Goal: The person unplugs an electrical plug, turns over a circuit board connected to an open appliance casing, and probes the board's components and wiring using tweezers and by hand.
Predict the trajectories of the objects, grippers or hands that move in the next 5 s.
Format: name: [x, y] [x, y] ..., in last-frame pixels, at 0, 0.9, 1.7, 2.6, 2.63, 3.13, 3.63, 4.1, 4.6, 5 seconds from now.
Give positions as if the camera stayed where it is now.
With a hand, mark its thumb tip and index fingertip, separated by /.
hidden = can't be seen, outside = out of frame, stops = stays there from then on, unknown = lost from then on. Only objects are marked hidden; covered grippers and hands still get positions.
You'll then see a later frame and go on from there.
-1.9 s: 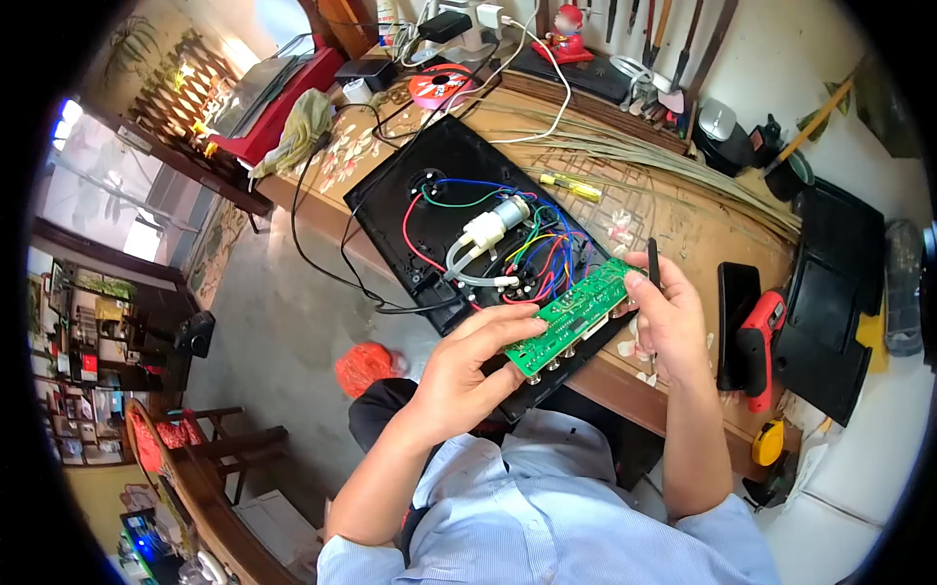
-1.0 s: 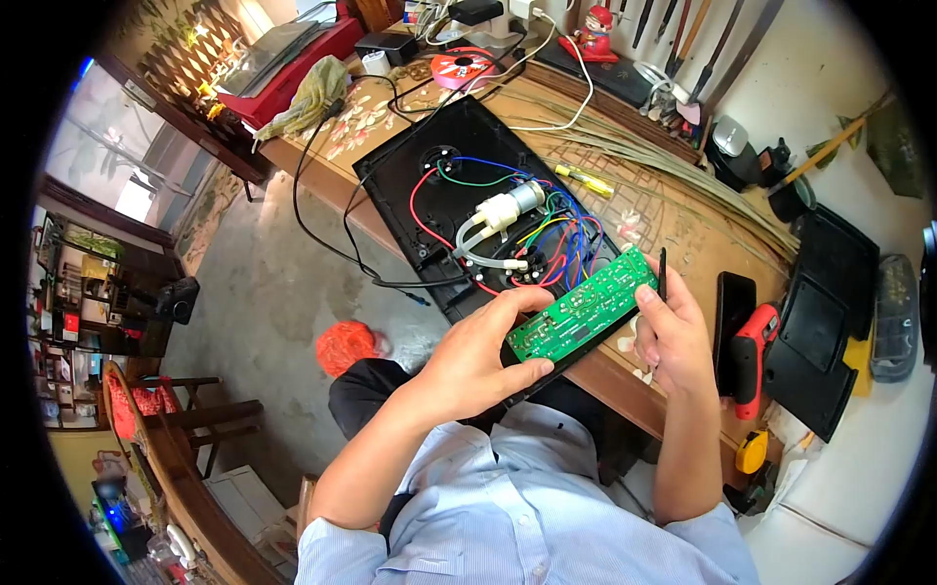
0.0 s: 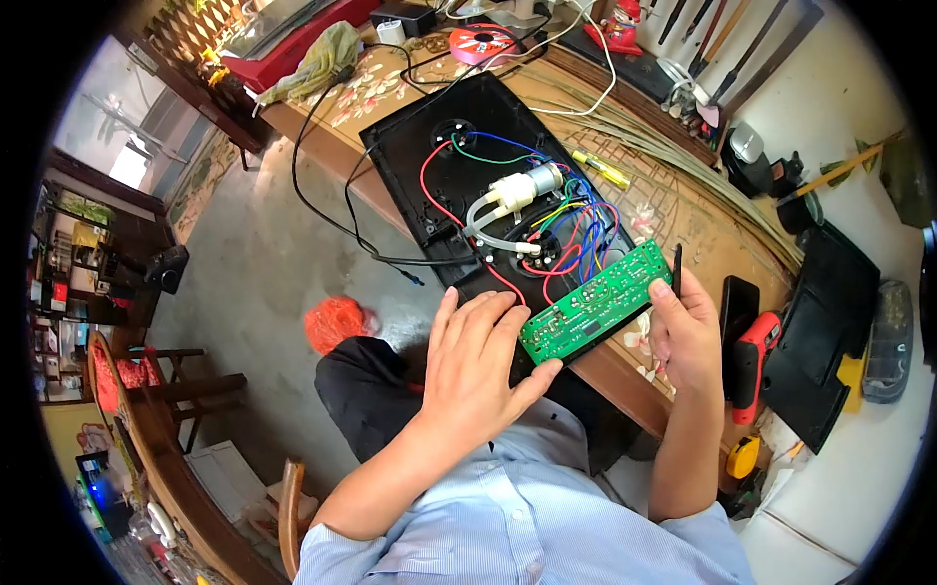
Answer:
black tweezers: [676, 290] [677, 287] hidden hidden hidden [577, 360] stops
right hand: [658, 279]/[647, 255] [652, 284]/[646, 256] [594, 350]/[575, 312] [587, 352]/[570, 314] [587, 352]/[570, 314] [582, 357]/[563, 318] stops

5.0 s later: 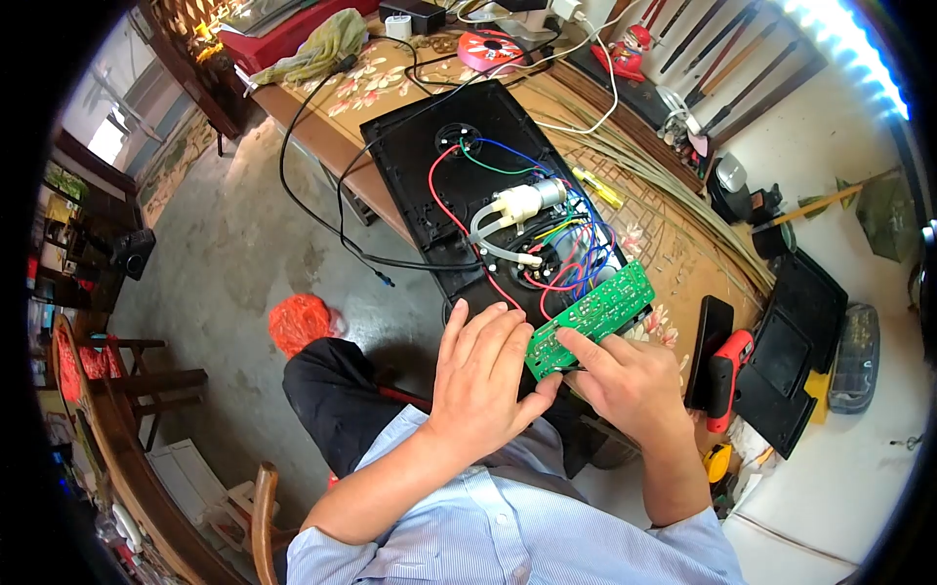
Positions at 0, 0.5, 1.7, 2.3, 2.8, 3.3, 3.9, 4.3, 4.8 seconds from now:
black tweezers: [575, 371] [630, 351] [657, 353] [659, 363] stops
left hand: [545, 381]/[528, 329] [544, 378]/[528, 325] [493, 389]/[491, 357] [429, 385]/[426, 363] [403, 376]/[401, 355] [374, 376]/[372, 355] [381, 369]/[379, 358] [363, 293]/[364, 293] [426, 454]/[432, 428]
right hand: [580, 370]/[567, 333] [617, 348]/[622, 301] [669, 356]/[678, 348] [670, 318]/[677, 327] [680, 309]/[686, 313] [733, 270]/[734, 267] [761, 238]/[764, 244] [682, 343]/[681, 341] [437, 461]/[446, 449]

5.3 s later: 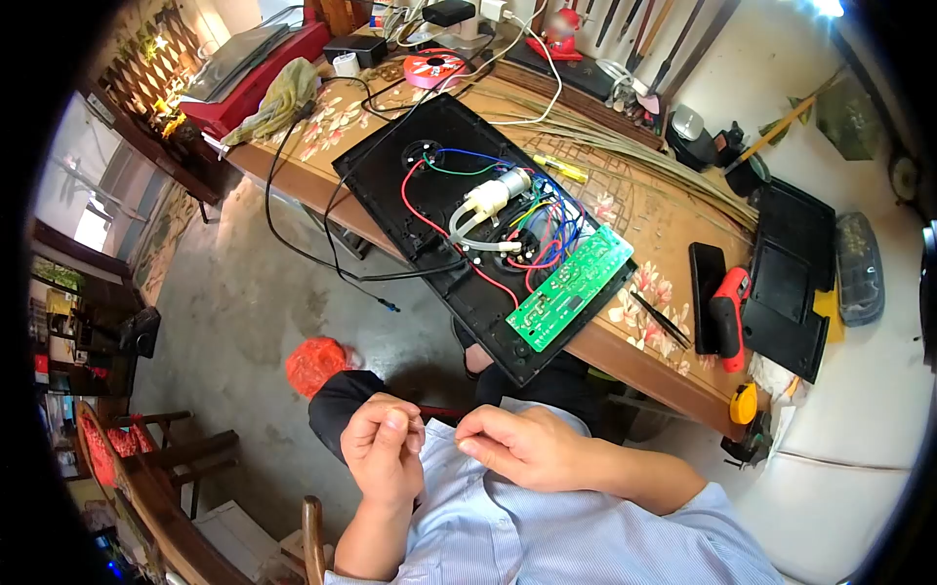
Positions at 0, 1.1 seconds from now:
short thin wire: [438, 429] [402, 431]
left hand: [392, 415]/[406, 419] [304, 401]/[321, 402]
right hand: [465, 451]/[463, 436] [446, 450]/[455, 436]

